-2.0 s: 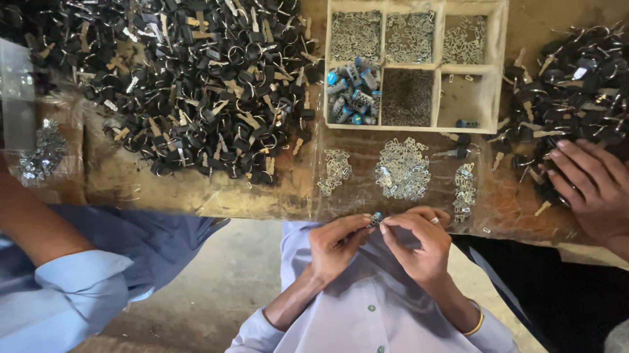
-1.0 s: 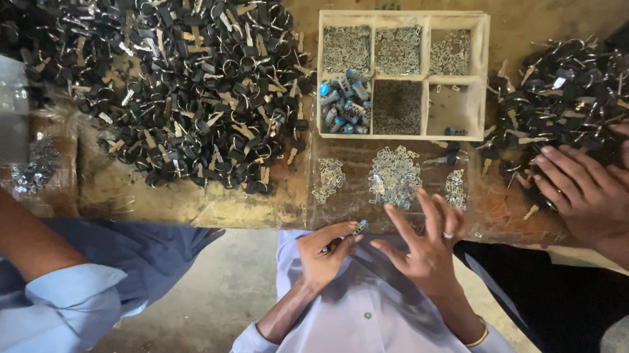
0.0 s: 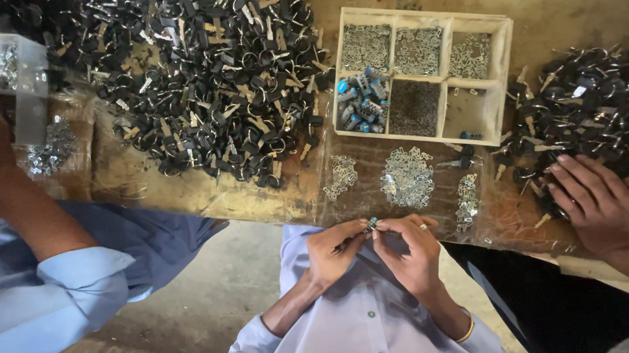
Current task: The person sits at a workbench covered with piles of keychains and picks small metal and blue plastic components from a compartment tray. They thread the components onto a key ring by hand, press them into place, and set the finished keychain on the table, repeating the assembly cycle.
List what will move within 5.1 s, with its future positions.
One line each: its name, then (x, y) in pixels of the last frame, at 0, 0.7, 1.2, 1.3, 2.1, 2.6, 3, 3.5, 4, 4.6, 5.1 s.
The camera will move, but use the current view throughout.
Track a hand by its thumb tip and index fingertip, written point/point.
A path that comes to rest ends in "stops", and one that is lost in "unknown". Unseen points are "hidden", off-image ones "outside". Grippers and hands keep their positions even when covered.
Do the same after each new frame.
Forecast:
blue-capped metal lock cylinder: (371, 225) (368, 224) (361, 224) (358, 222) (323, 221) (345, 220) (349, 219) (361, 220) (368, 224) (363, 226) (348, 226)
left hand: (362, 234)/(362, 222) (361, 235)/(358, 225) (353, 235)/(350, 226) (351, 234)/(349, 223) (322, 230)/(316, 222) (339, 230)/(336, 219) (343, 229)/(340, 218) (354, 230)/(350, 217) (353, 239)/(358, 229) (355, 235)/(355, 225) (340, 236)/(338, 225)
right hand: (375, 232)/(382, 224) (372, 232)/(379, 224) (364, 235)/(370, 229) (363, 232)/(369, 225) (347, 233)/(351, 211) (368, 223)/(368, 215) (367, 227)/(365, 218) (370, 230)/(376, 221) (370, 237)/(372, 230) (405, 237)/(412, 233) (438, 244)/(472, 236)

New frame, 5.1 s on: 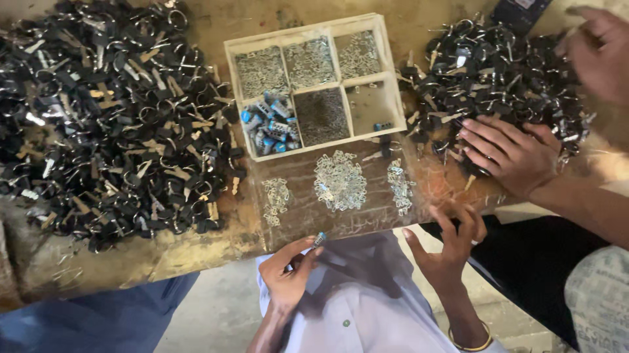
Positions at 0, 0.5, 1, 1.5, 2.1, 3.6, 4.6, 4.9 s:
blue-capped metal lock cylinder: (319, 239) (320, 239) (334, 233) (337, 234) (337, 246) hidden hidden hidden
black-headed key: hidden hidden hidden hidden hidden hidden (434, 134) (401, 153)
left hand: (314, 251)/(309, 242) (317, 252)/(310, 242) (327, 245)/(323, 235) (331, 247)/(328, 238) (325, 249)/(333, 240) (329, 266)/(314, 252) (288, 136)/(286, 118) (298, 131)/(296, 120)
right hand: (406, 229)/(432, 212) (419, 228)/(422, 224) (342, 242)/(344, 237) (340, 244)/(347, 236) (361, 211)/(361, 194) (367, 249)/(355, 239) (438, 131)/(444, 122) (414, 151)/(416, 151)

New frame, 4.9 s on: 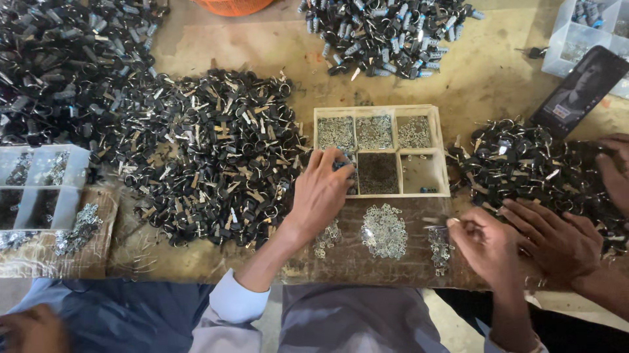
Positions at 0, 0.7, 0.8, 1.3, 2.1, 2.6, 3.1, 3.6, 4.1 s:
blue-capped metal lock cylinder: (341, 167) (344, 177) (338, 181) (363, 184) (367, 186) (371, 190) (377, 186) (373, 193) (373, 194)
black-headed key: (439, 223) (418, 205) (419, 209) (418, 213) (415, 220) hidden hidden hidden hidden
left hand: (350, 183)/(350, 174) (359, 179)/(362, 167) (360, 176)/(364, 167) (361, 188)/(360, 178) (364, 195)/(362, 180) (370, 197)/(365, 183) stops
right hand: (452, 223)/(453, 224) (426, 215)/(430, 201) (423, 216)/(431, 200) (374, 187)/(377, 176) (386, 182)/(386, 175) (383, 191)/(377, 184) (399, 178)/(397, 167) (382, 192)/(375, 186) (384, 196)/(377, 189)

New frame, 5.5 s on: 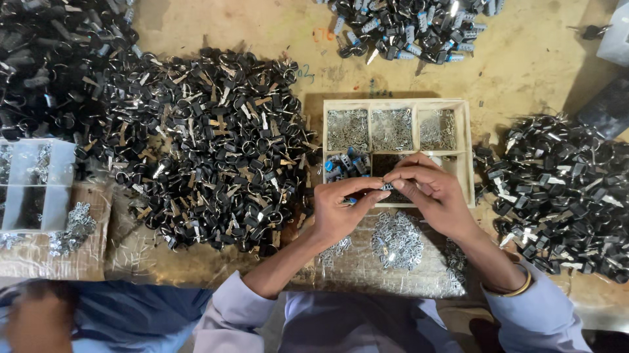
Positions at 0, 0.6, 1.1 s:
right hand: (396, 186)/(388, 178) (404, 189)/(393, 175) (407, 174)/(408, 169)

